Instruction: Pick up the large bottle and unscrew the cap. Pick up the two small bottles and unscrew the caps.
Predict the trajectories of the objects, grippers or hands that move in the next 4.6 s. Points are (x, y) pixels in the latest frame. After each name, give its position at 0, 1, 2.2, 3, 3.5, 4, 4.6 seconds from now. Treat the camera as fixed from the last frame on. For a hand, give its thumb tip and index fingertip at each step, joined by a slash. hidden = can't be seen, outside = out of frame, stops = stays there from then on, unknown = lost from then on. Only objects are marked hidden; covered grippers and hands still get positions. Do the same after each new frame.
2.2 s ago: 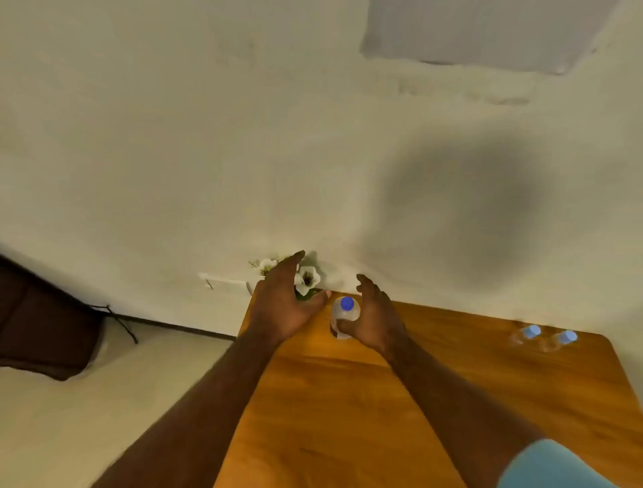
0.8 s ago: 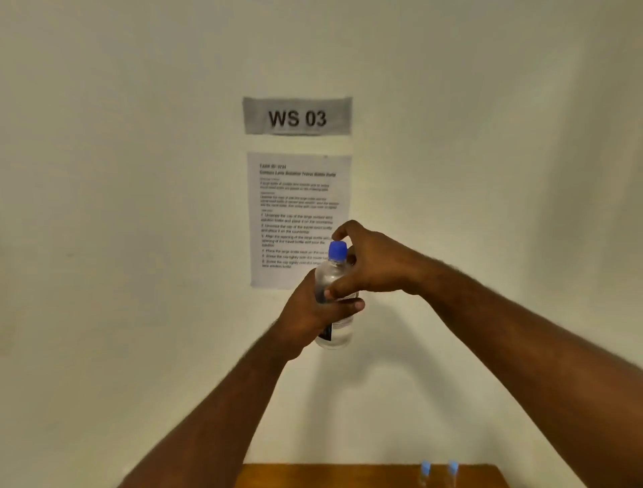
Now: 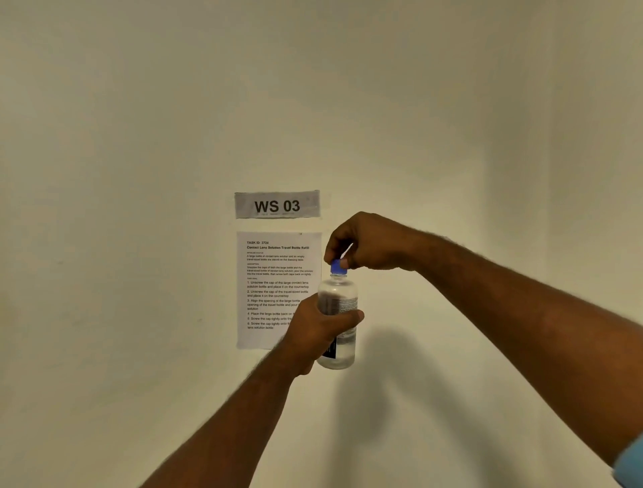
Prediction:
large clear bottle with label: (338, 322) (331, 323) (319, 349) outside outside outside outside
dark blue bottle cap: (339, 267) (330, 269) (331, 275) outside outside outside outside
left hand: (361, 315)/(351, 304) (352, 315)/(342, 303) (341, 345)/(332, 324) outside/(248, 484) outside outside outside
right hand: (343, 266)/(329, 259) (327, 262)/(321, 256) (339, 274)/(323, 270) outside outside outside outside

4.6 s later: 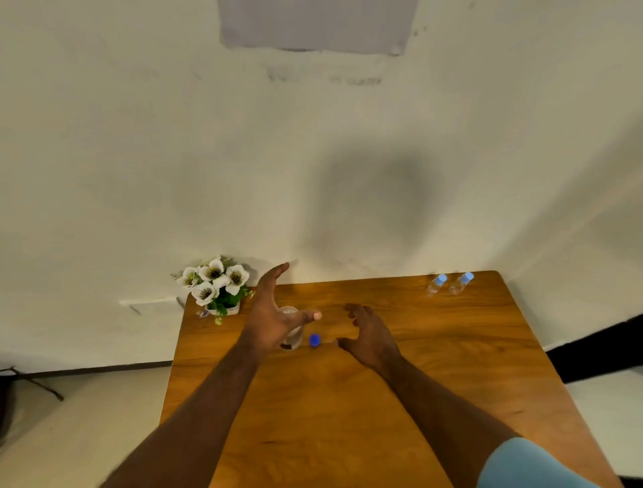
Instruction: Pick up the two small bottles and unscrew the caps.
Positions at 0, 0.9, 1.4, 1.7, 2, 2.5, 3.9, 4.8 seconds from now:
small clear bottle: (434, 287) (434, 287) (436, 291) (422, 312) (405, 362) (393, 391) (515, 154) outside
small light blue cap: (441, 279) (441, 279) (437, 283) (423, 303) (406, 352) (395, 381) (555, 88) outside
small clear bottle: (457, 287) (457, 287) (458, 289) (446, 315) (430, 363) (429, 392) hidden hidden
small light blue cap: (467, 277) (467, 277) (464, 279) (450, 305) (435, 353) (433, 382) hidden hidden
left hand: (322, 315)/(289, 263) (450, 300)/(431, 274) (447, 292)/(433, 281) (434, 314)/(417, 298) (418, 365)/(404, 347) (405, 394)/(389, 373) (551, 168)/(513, 142) outside
right hand: (334, 341)/(345, 306) (475, 292)/(486, 278) (458, 287)/(460, 281) (446, 314)/(449, 303) (430, 365)/(432, 347) (428, 392)/(428, 376) outside/(620, 25) unknown

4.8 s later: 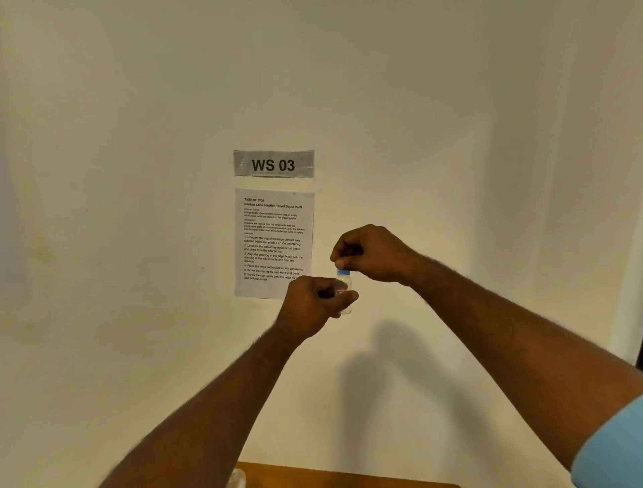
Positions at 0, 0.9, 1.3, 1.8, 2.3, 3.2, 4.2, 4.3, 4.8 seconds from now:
small clear bottle: (343, 294) (321, 295) (318, 297) (275, 415) outside outside outside outside hidden
small light blue cap: (343, 271) (320, 272) (318, 264) (299, 372) outside outside outside stops
small clear bottle: hidden hidden hidden outside outside outside outside outside (347, 307)
small light blue cap: hidden hidden hidden outside outside outside outside outside (346, 286)
left hand: (350, 294)/(341, 288) (328, 296)/(322, 289) (326, 299)/(320, 293) (283, 433)/(277, 419) outside outside outside outside (354, 309)/(347, 305)
right hand: (338, 263)/(335, 260) (315, 266)/(314, 251) (312, 270)/(311, 263) (295, 380)/(300, 366) outside outside outside outside (350, 276)/(351, 283)

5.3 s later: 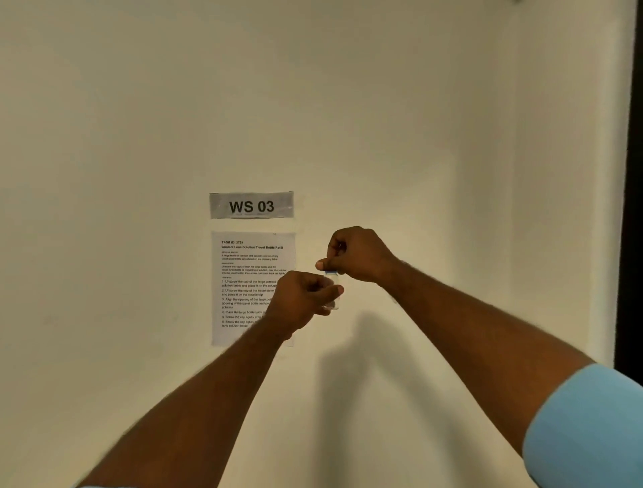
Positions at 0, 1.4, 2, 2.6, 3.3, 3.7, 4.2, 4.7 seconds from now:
small clear bottle: (331, 293) (316, 294) (320, 294) (318, 301) outside outside outside outside
small light blue cap: (331, 271) (313, 270) (318, 271) (321, 264) outside outside outside outside
left hand: (339, 288)/(336, 295) (323, 288)/(321, 293) (327, 290)/(325, 293) (325, 304)/(320, 306) outside outside outside outside
right hand: (317, 267)/(333, 260) (307, 260)/(314, 251) (315, 263)/(311, 250) (318, 255)/(323, 256) outside outside outside outside

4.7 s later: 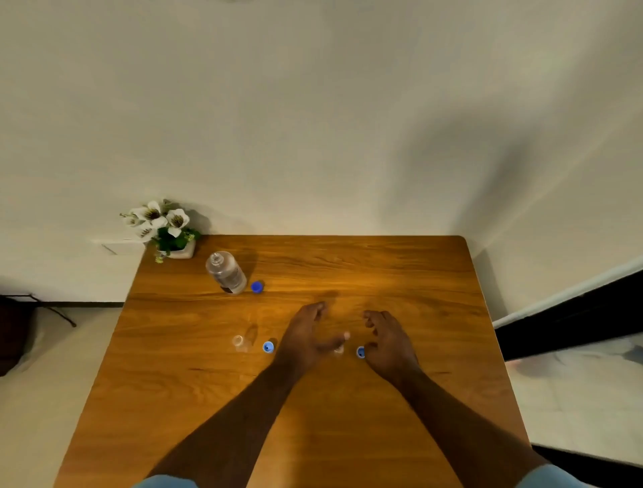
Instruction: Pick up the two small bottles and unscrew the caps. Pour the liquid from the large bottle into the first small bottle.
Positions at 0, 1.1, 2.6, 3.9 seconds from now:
large clear bottle with label: (227, 273) (224, 269) (321, 214) hidden
small clear bottle: (240, 343) (240, 343) (256, 207) hidden
left hand: (347, 336)/(326, 304) (223, 358)/(215, 318) (263, 223)/(254, 193) unknown
right hand: (367, 347)/(362, 314) (210, 289)/(226, 256) (287, 232)/(326, 164) unknown

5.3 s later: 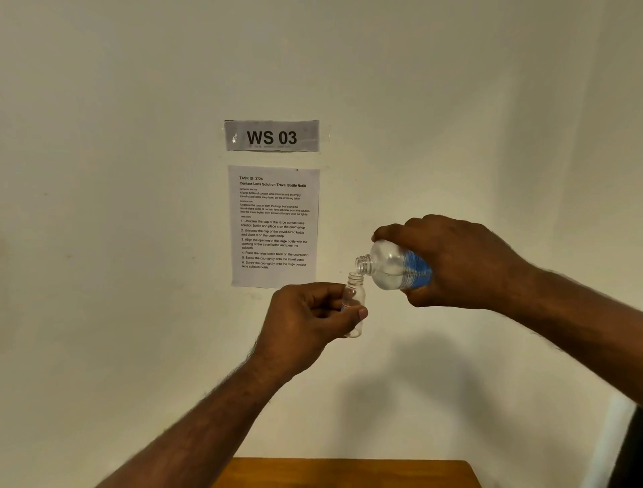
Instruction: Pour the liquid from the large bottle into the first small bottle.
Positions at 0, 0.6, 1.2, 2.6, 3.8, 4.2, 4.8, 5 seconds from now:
large clear bottle with label: (398, 266) (395, 266) (394, 267) (389, 266) (388, 268) stops
right hand: (405, 295)/(378, 237) (404, 295)/(376, 237) (403, 295)/(375, 238) (397, 294)/(370, 237) (398, 294)/(369, 239) (397, 293)/(368, 239) stops

